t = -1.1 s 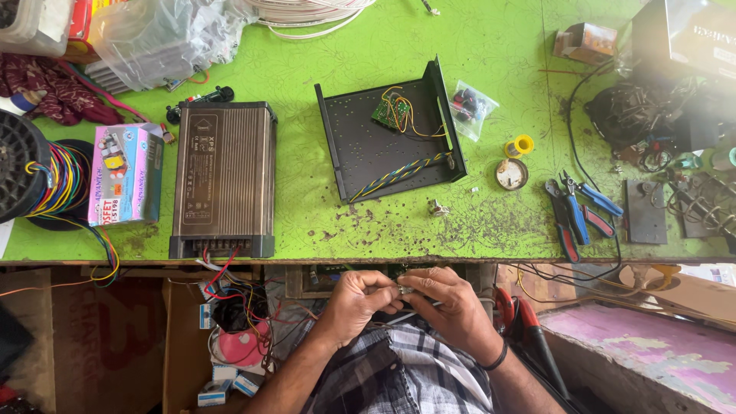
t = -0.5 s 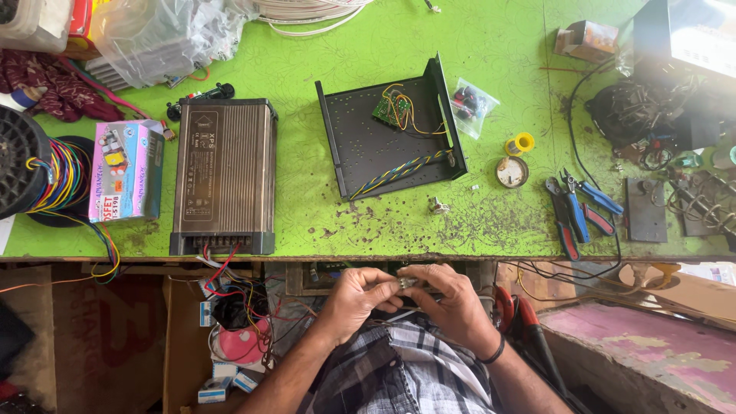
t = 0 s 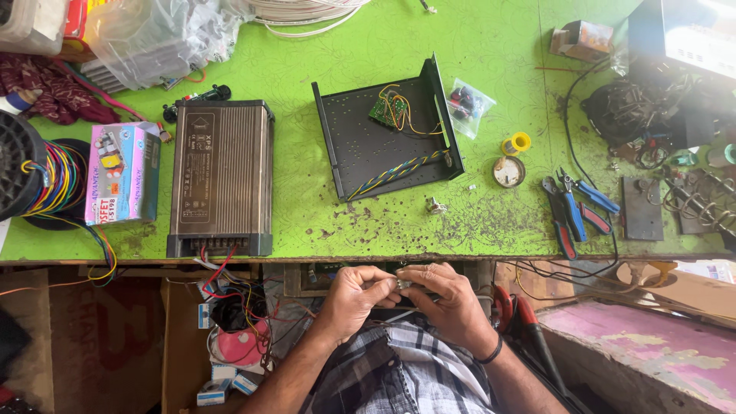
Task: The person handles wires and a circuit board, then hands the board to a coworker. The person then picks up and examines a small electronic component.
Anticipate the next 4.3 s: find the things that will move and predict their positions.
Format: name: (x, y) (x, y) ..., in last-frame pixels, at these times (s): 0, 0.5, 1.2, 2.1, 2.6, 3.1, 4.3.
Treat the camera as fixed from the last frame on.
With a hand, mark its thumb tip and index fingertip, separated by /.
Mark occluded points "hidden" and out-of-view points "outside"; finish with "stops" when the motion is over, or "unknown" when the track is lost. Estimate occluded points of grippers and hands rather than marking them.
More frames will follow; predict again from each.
small metal potentiometer: (403, 284) (403, 285) (406, 281) (408, 281) (464, 240) (511, 205) (466, 222)
left hand: (392, 282)/(399, 285) (393, 281)/(400, 283) (414, 292)/(412, 271) (409, 289)/(413, 275) (402, 406)/(444, 355) outside/(375, 413) outside
right hand: (408, 294)/(402, 273) (410, 295)/(404, 275) (416, 292)/(413, 281) (424, 290)/(421, 283) (499, 199)/(500, 196) (505, 204)/(504, 194) (371, 326)/(365, 301)

